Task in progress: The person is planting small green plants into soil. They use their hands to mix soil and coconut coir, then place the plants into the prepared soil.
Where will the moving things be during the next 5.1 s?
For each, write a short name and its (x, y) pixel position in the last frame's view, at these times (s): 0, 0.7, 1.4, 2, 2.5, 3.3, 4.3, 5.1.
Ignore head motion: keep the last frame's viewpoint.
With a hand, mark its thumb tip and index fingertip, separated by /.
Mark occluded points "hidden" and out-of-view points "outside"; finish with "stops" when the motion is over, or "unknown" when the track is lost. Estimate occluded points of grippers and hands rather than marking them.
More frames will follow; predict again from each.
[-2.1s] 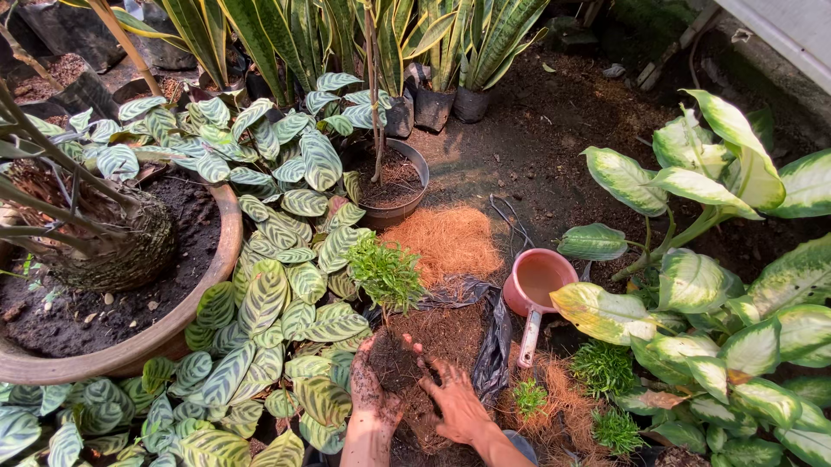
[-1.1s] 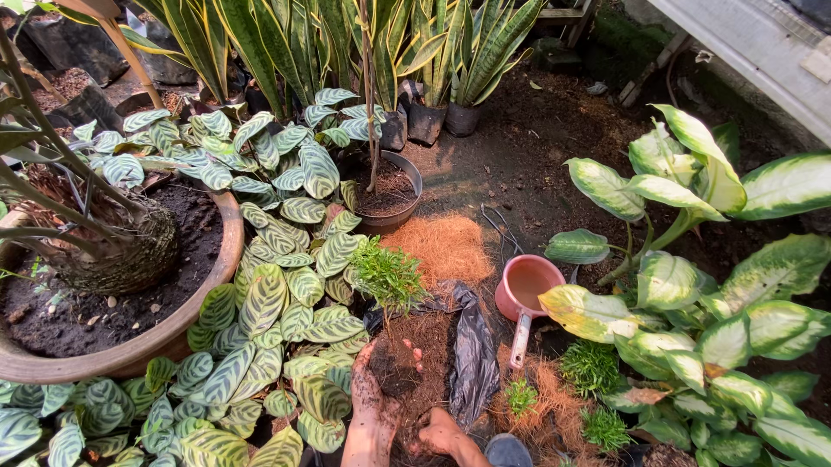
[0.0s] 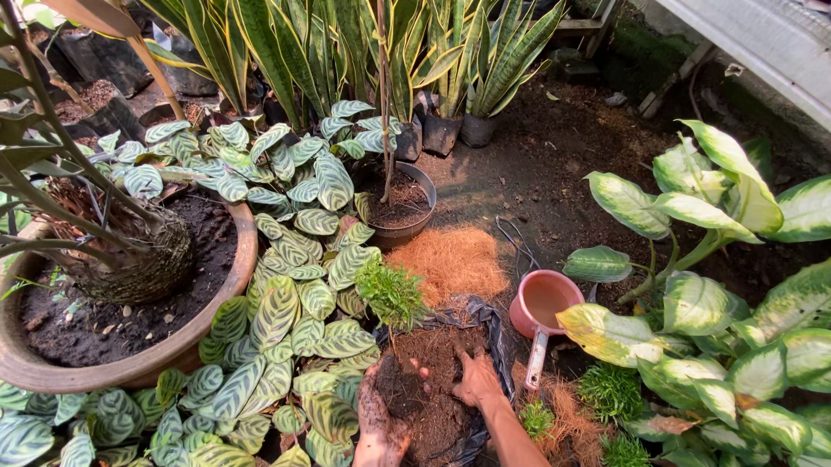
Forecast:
right hand: (468, 388)/(461, 338) (499, 408)/(491, 380) (439, 434)/(426, 416) (467, 395)/(442, 357) (426, 415)/(423, 400) (445, 415)/(433, 394) (432, 397)/(433, 384) (430, 408)/(431, 373)

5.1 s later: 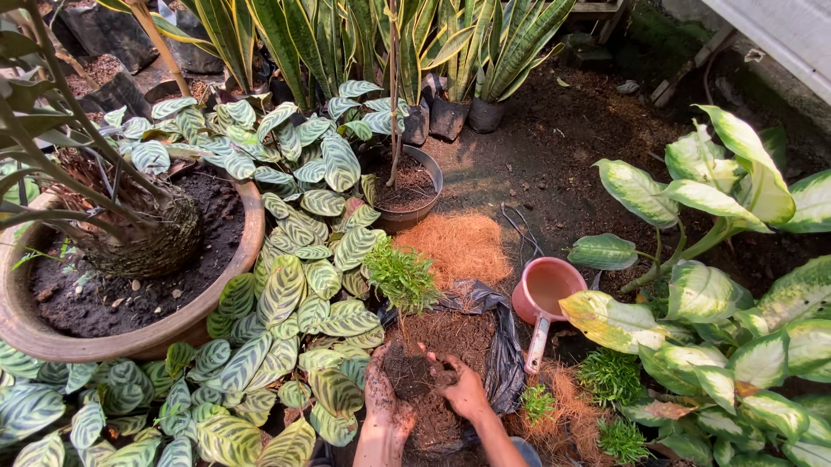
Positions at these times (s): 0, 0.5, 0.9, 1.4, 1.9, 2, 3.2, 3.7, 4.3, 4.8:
small green plant with soil root ball: (405, 361) (401, 357) (405, 365) (403, 365) (409, 366) (410, 368) (477, 369) (436, 367) (431, 378) (447, 374)
left hand: (389, 343)/(413, 342) (381, 351)/(399, 348) (384, 350)/(412, 347) (387, 353)/(414, 351) (391, 358)/(417, 357) (393, 358)/(419, 359) (413, 365)/(442, 361) (406, 363)/(419, 345) (400, 363)/(422, 349) (411, 367)/(439, 357)
right hand: (436, 393)/(437, 358) (438, 401)/(435, 399) (454, 388)/(449, 361) (433, 396)/(433, 371) (459, 383)/(453, 381) (461, 383)/(451, 382) (511, 362)/(477, 337) (422, 419)/(433, 361) (421, 431)/(446, 361) (418, 405)/(437, 372)

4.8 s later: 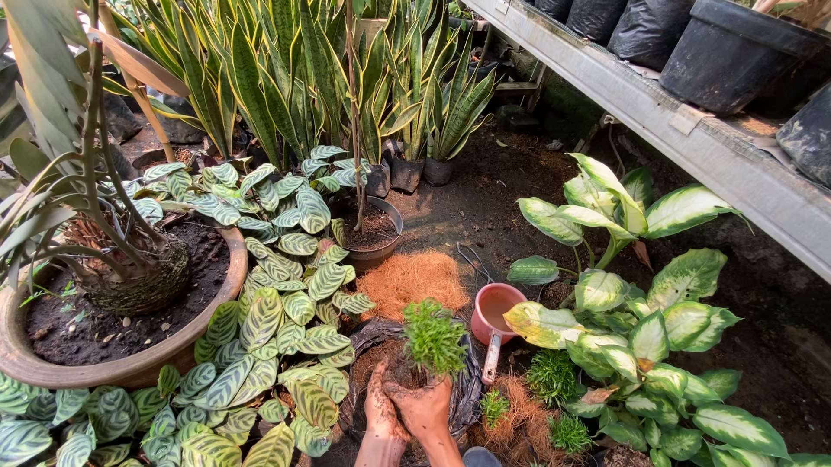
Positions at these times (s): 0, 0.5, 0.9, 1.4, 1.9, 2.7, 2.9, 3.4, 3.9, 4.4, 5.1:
small green plant with soil root ball: (412, 366) (404, 372) (417, 377) (417, 367) (405, 365) (411, 373) (411, 376) (420, 371) (424, 352) (417, 352) (416, 350)
left hand: (382, 365)/(406, 358) (379, 370)/(400, 373) (374, 362)/(409, 362) (387, 373)/(399, 369) (371, 373)/(383, 361) (378, 364)/(401, 355) (387, 366)/(398, 375) (389, 362)/(413, 354) (405, 375)/(396, 353) (394, 369)/(397, 351) (391, 363)/(398, 353)
right hand: (386, 385)/(401, 359) (407, 399)/(425, 353) (416, 353)/(422, 353) (413, 368)/(422, 363) (398, 365)/(404, 356) (418, 361)/(422, 350) (413, 368)/(414, 371) (432, 341)/(424, 350) (417, 371)/(424, 336) (430, 377)/(430, 337) (405, 388)/(419, 332)

